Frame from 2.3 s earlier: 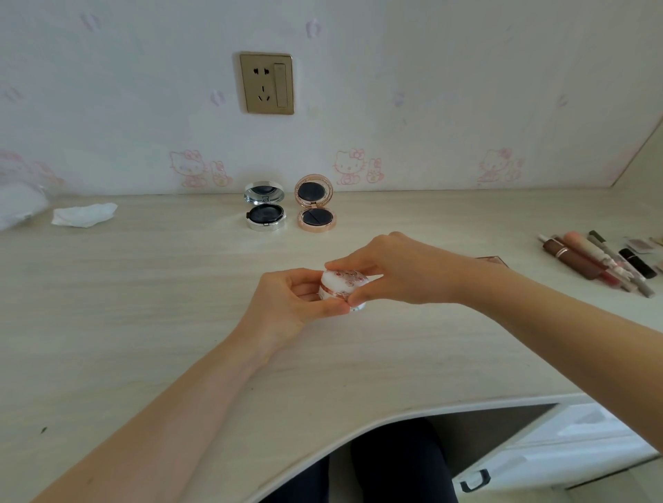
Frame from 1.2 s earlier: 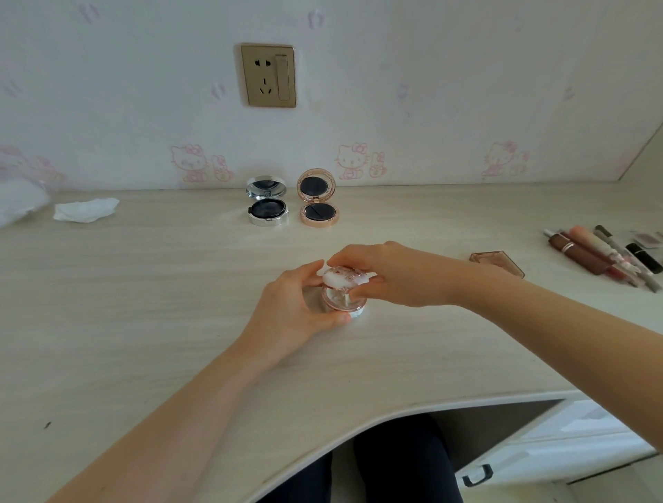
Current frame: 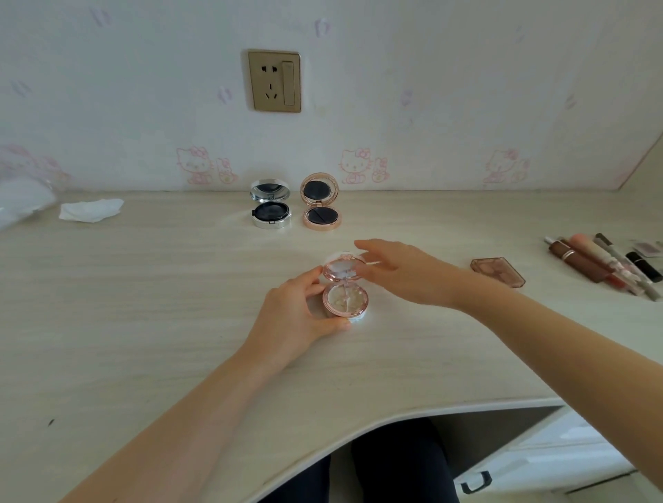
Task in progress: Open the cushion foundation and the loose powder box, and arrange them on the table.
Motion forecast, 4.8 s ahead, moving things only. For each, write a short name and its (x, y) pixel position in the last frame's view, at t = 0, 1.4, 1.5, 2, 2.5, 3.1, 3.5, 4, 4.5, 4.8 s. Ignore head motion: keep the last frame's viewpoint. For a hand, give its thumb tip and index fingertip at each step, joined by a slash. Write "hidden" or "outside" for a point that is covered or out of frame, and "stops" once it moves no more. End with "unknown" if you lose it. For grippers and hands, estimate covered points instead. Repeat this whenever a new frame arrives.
white and rose-gold round powder compact: (345, 294) (375, 228) (376, 223) (369, 208) stops
brown four-shade eyeshadow palette: (498, 273) (498, 273) (498, 273) (498, 273) (498, 273) (498, 273) (498, 273) (505, 269) (504, 262) (469, 259)
left hand: (353, 329)/(335, 269) (383, 242)/(378, 215) (382, 236)/(376, 212) (371, 217)/(361, 204) (360, 213)/(357, 193) (389, 237)/(388, 216) (463, 259)/(453, 246) (496, 274)/(477, 256) (482, 274)/(480, 241) (458, 253)/(448, 252)
right hand: (351, 263)/(352, 239) (375, 245)/(387, 209) (376, 239)/(388, 204) (374, 221)/(381, 190) (370, 218)/(380, 189) (437, 233)/(440, 201) (508, 261)/(507, 243) (509, 274)/(506, 277) (510, 264)/(514, 259) (481, 265)/(480, 241)

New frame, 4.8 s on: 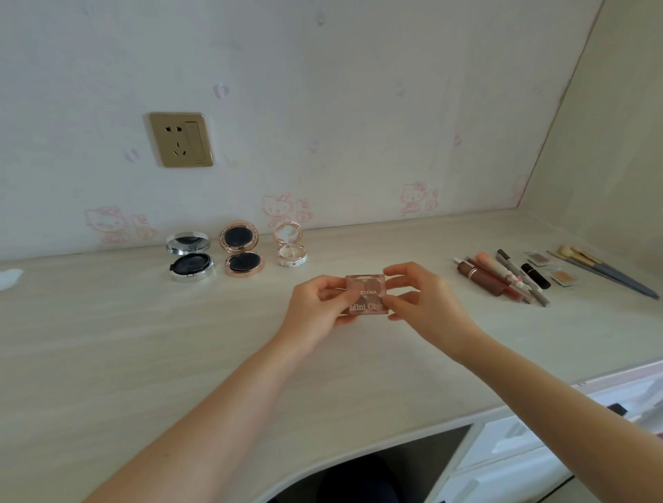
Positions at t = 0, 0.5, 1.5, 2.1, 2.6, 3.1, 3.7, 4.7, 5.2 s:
brown four-shade eyeshadow palette: (366, 295) (291, 314) (234, 340) (243, 359) (249, 360) (250, 360) (247, 358) (183, 302) (182, 298)
left hand: (361, 288)/(355, 288) (280, 301)/(288, 307) (222, 316)/(251, 329) (227, 367)/(225, 346) (235, 380)/(239, 359) (235, 384)/(240, 360) (231, 377)/(240, 351) (165, 320)/(174, 302) (163, 315)/(168, 297)
right hand: (385, 296)/(382, 274) (286, 331)/(283, 290) (244, 326)/(232, 307) (248, 326)/(239, 328) (245, 318)/(240, 327) (255, 314)/(252, 295) (260, 370)/(266, 320) (197, 307)/(195, 291) (196, 305)/(198, 287)

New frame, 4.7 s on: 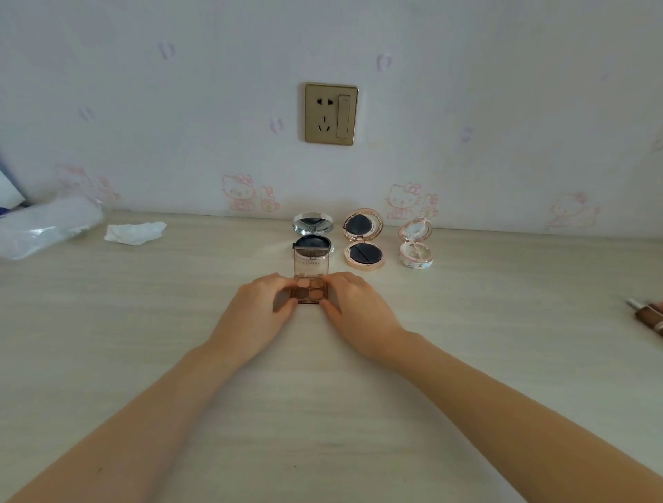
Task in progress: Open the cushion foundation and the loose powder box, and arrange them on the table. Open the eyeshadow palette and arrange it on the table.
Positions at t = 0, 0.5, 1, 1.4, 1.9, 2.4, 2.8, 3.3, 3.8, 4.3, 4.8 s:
mauve single eyeshadow in clear square case: outside outside outside outside outside outside outside outside outside (606, 307) (438, 312)
left hand: (292, 302)/(301, 284) (291, 295)/(297, 278) (301, 329)/(306, 302) (426, 345)/(435, 318) (630, 351)/(639, 335) outside outside outside outside (585, 310)/(583, 304) (426, 314)/(431, 312)
right hand: (325, 295)/(321, 277) (325, 292)/(325, 274) (390, 333)/(385, 300) (529, 379)/(517, 334) outside outside outside outside outside (623, 303)/(622, 300) (451, 305)/(445, 302)

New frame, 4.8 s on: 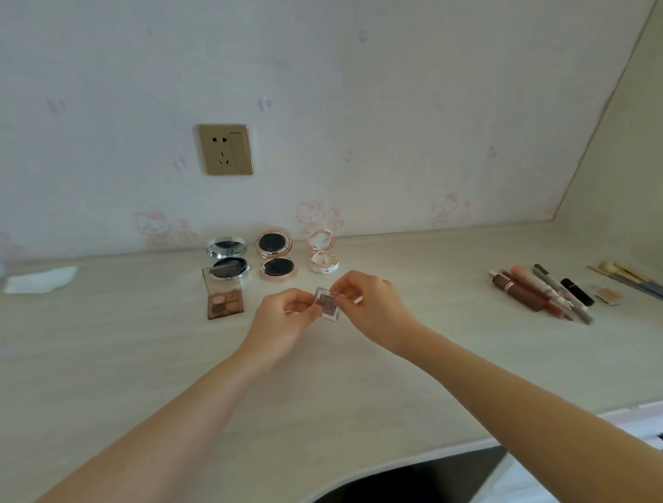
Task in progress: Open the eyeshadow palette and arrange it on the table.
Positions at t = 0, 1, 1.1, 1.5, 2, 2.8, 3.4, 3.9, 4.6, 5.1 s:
mauve single eyeshadow in clear square case: (327, 304) (286, 302) (287, 303) (291, 305) (306, 323) (309, 327) (309, 327) (308, 327) (294, 316) (288, 305)
left hand: (319, 308)/(321, 305) (268, 292)/(286, 297) (270, 293)/(289, 294) (274, 296)/(294, 300) (291, 321)/(289, 304) (298, 336)/(300, 323) (297, 336)/(298, 327) (297, 334)/(300, 325) (280, 316)/(281, 314) (275, 313)/(277, 302)
right hand: (338, 296)/(332, 295) (277, 314)/(277, 281) (279, 316)/(278, 281) (287, 317)/(279, 284) (305, 293)/(302, 299) (301, 295)/(297, 300) (299, 298)/(297, 303) (309, 298)/(306, 279) (302, 318)/(306, 285) (295, 306)/(299, 278)

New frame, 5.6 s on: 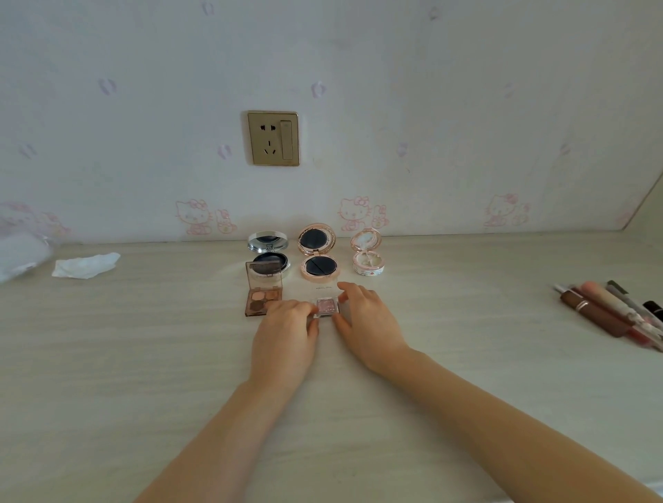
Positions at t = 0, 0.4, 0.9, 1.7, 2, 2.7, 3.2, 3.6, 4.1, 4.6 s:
orange single eyeshadow in clear square case: hidden hidden outside outside outside outside outside (608, 314) (454, 328) (391, 329)
left hand: (315, 313)/(316, 304) (316, 316)/(315, 303) (396, 318)/(404, 297) outside/(660, 313) outside outside outside (600, 302)/(600, 307) (447, 311)/(466, 327) (379, 321)/(399, 324)
right hand: (336, 307)/(340, 279) (334, 308)/(339, 280) (465, 317)/(460, 285) outside outside outside outside (629, 319)/(624, 312) (464, 317)/(458, 318) (395, 327)/(385, 301)

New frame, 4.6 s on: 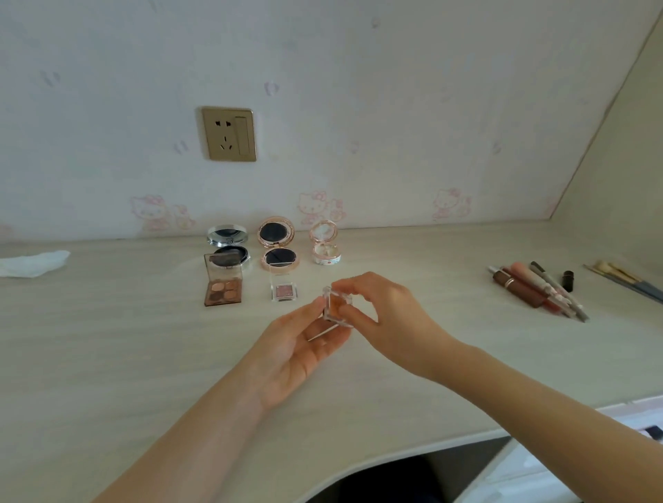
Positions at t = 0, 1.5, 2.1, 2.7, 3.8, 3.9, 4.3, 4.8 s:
orange single eyeshadow in clear square case: (338, 307) (341, 341) (339, 342) (339, 341) (337, 296) (334, 292) (334, 286) (334, 286)
left hand: (326, 299)/(345, 301) (333, 346)/(334, 339) (337, 352)/(332, 341) (335, 348)/(335, 339) (329, 296)/(331, 294) (326, 293)/(328, 291) (325, 288)/(326, 285) (329, 297)/(329, 287)
right hand: (340, 304)/(332, 282) (338, 313)/(347, 326) (333, 304)/(341, 320) (354, 320)/(350, 296) (352, 299)/(351, 293) (349, 296)/(348, 288) (346, 289)/(345, 283) (357, 292)/(355, 274)

